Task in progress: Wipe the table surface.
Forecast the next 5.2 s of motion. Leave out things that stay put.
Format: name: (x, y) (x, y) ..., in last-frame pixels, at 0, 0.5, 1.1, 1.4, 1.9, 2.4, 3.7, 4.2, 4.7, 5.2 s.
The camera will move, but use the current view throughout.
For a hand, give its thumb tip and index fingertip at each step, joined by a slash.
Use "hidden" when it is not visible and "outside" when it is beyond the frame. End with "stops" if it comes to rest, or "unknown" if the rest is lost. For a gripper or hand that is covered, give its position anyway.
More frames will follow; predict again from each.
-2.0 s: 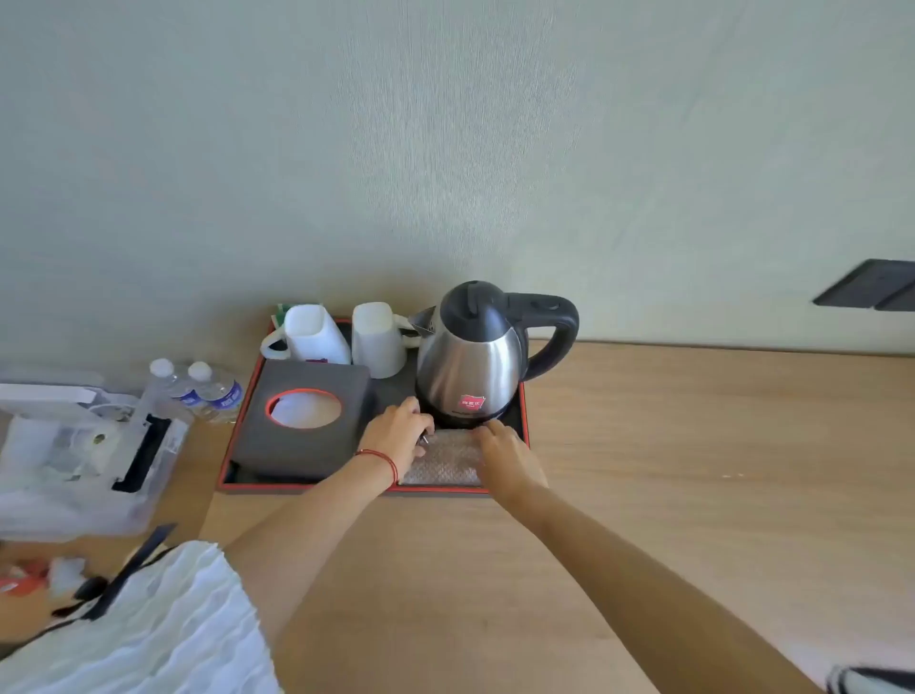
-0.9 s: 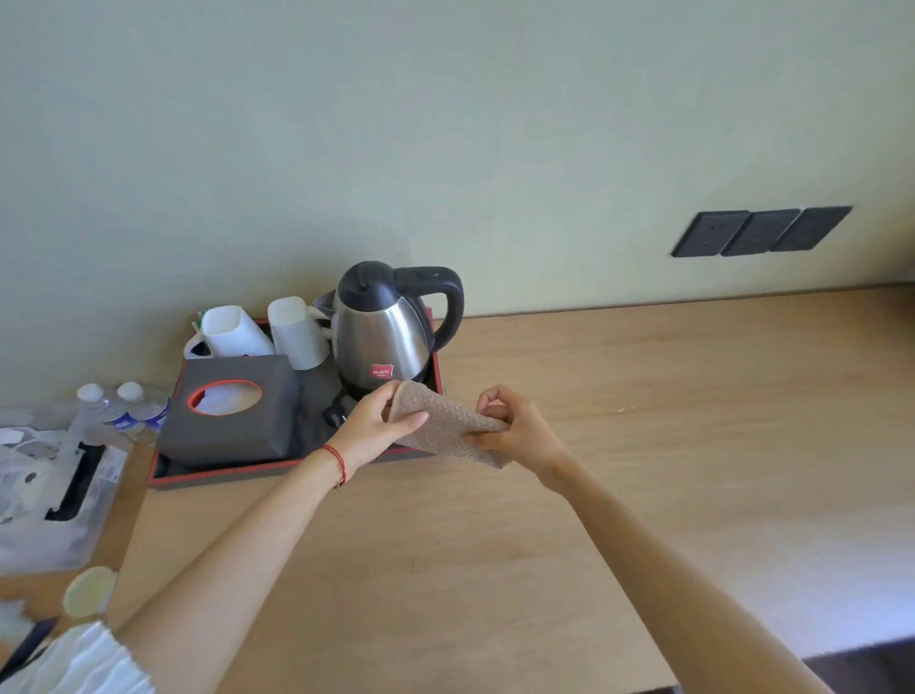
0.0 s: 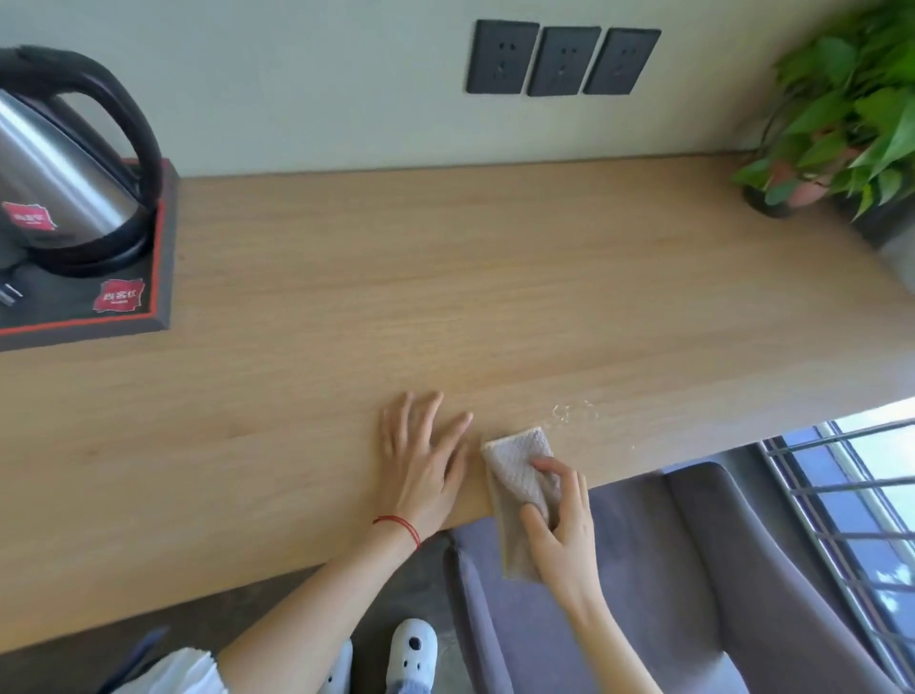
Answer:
folded beige rag: (520, 494) (510, 448) (523, 418) (599, 376) (639, 397) (602, 418) (603, 473) (538, 442) (527, 431) (531, 465)
left hand: (462, 447)/(467, 424) (463, 449)/(466, 418) (461, 455)/(464, 423) (496, 436)/(501, 407) (499, 434)/(500, 404) (499, 437)/(500, 405) (497, 434)/(500, 404) (491, 443)/(494, 408) (483, 442)/(481, 421) (462, 445)/(475, 409)
right hand: (527, 505)/(527, 465) (501, 496)/(510, 448) (549, 449)/(516, 420) (626, 417)/(602, 376) (670, 439)/(639, 404) (641, 448)/(606, 425) (642, 519)/(612, 472) (563, 477)/(534, 455) (540, 462)/(519, 449) (581, 508)/(545, 478)

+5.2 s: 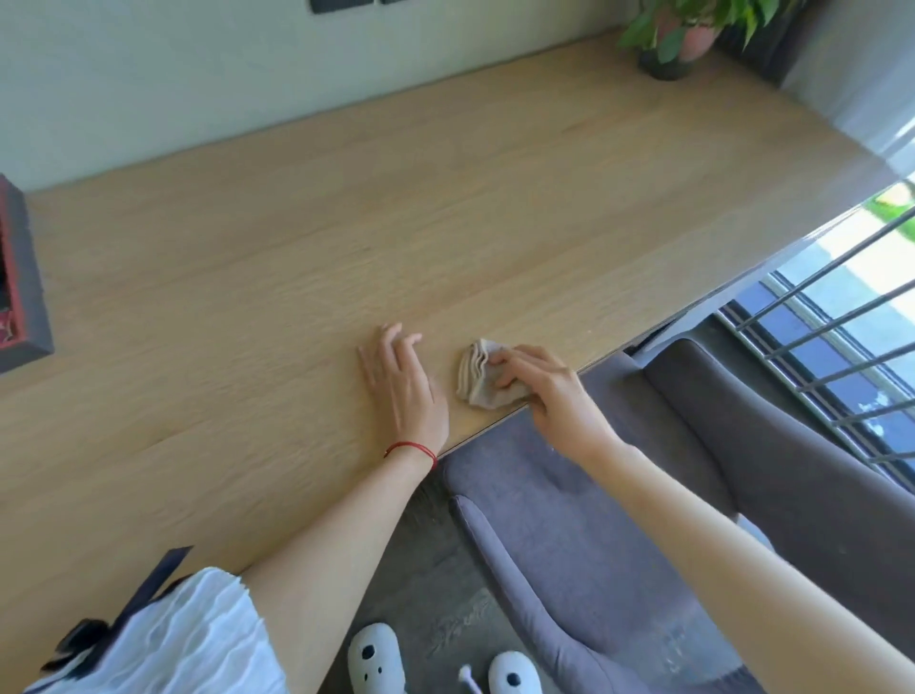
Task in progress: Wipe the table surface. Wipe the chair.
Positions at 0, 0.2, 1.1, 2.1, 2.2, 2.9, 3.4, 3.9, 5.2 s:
folded beige rag: (489, 376) (491, 355) (621, 456) (550, 482) (546, 474) (584, 424) (589, 447) (564, 470) outside
left hand: (414, 379)/(418, 339) (417, 374)/(415, 342) (489, 527)/(484, 507) (490, 528)/(492, 519) (490, 527)/(492, 518) (490, 525)/(494, 518) (488, 525)/(492, 519) (488, 523)/(490, 518) outside
right hand: (551, 402)/(507, 385) (532, 384)/(495, 366) (618, 455)/(613, 440) (563, 499)/(542, 483) (570, 490)/(546, 474) (590, 449)/(577, 422) (590, 474)/(578, 440) (566, 483)/(554, 461) outside

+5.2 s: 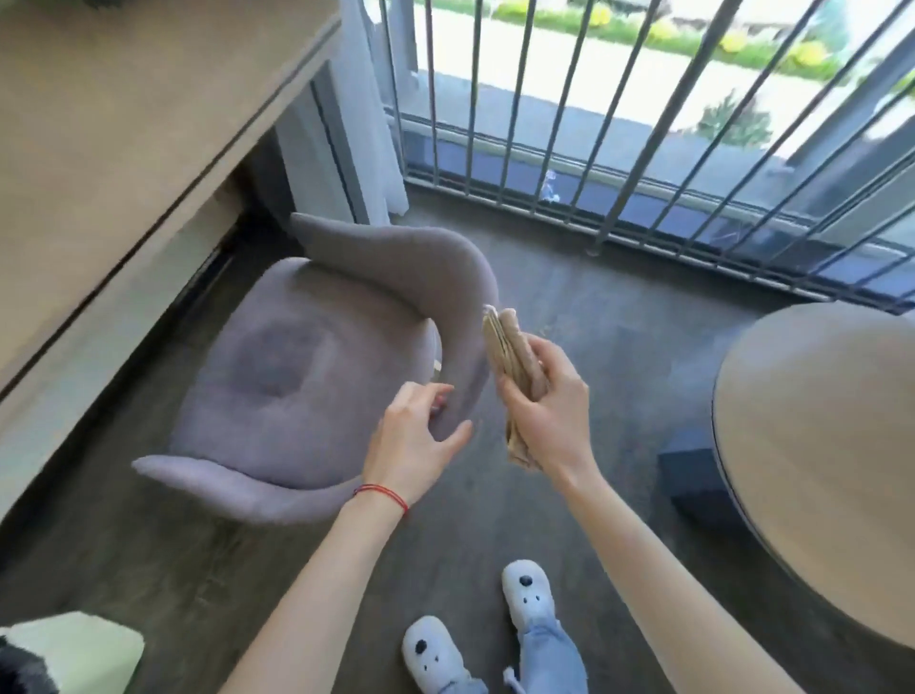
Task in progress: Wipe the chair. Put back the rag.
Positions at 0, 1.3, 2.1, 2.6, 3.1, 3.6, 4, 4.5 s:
folded beige rag: (515, 378) (478, 418) (509, 396) (519, 385) (512, 363) (490, 408) (322, 317) outside
left hand: (469, 418)/(454, 390) (456, 417)/(453, 391) (457, 414)/(455, 392) (459, 417)/(450, 392) (450, 433)/(448, 393) (478, 402)/(475, 400) (261, 296)/(292, 272) outside
right hand: (503, 375)/(505, 342) (481, 433)/(480, 422) (508, 409)/(514, 394) (524, 397)/(526, 380) (519, 394)/(510, 374) (517, 439)/(496, 431) (387, 305)/(363, 241) outside

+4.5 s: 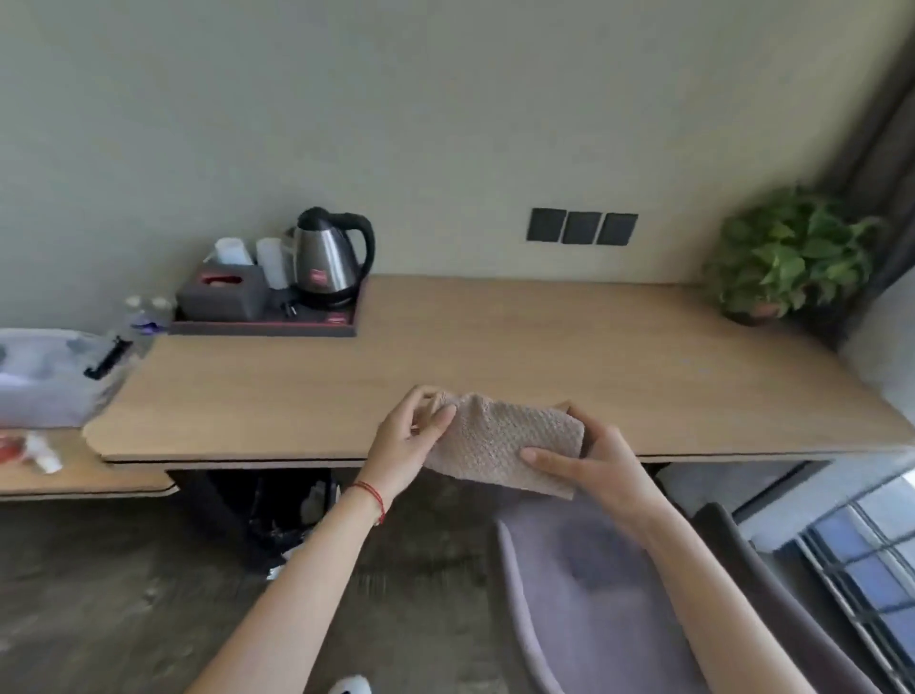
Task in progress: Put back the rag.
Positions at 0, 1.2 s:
folded beige rag: (503, 445) (319, 303)
left hand: (454, 405)/(448, 415) (288, 301)/(292, 293)
right hand: (522, 459)/(538, 437) (348, 303)/(350, 291)

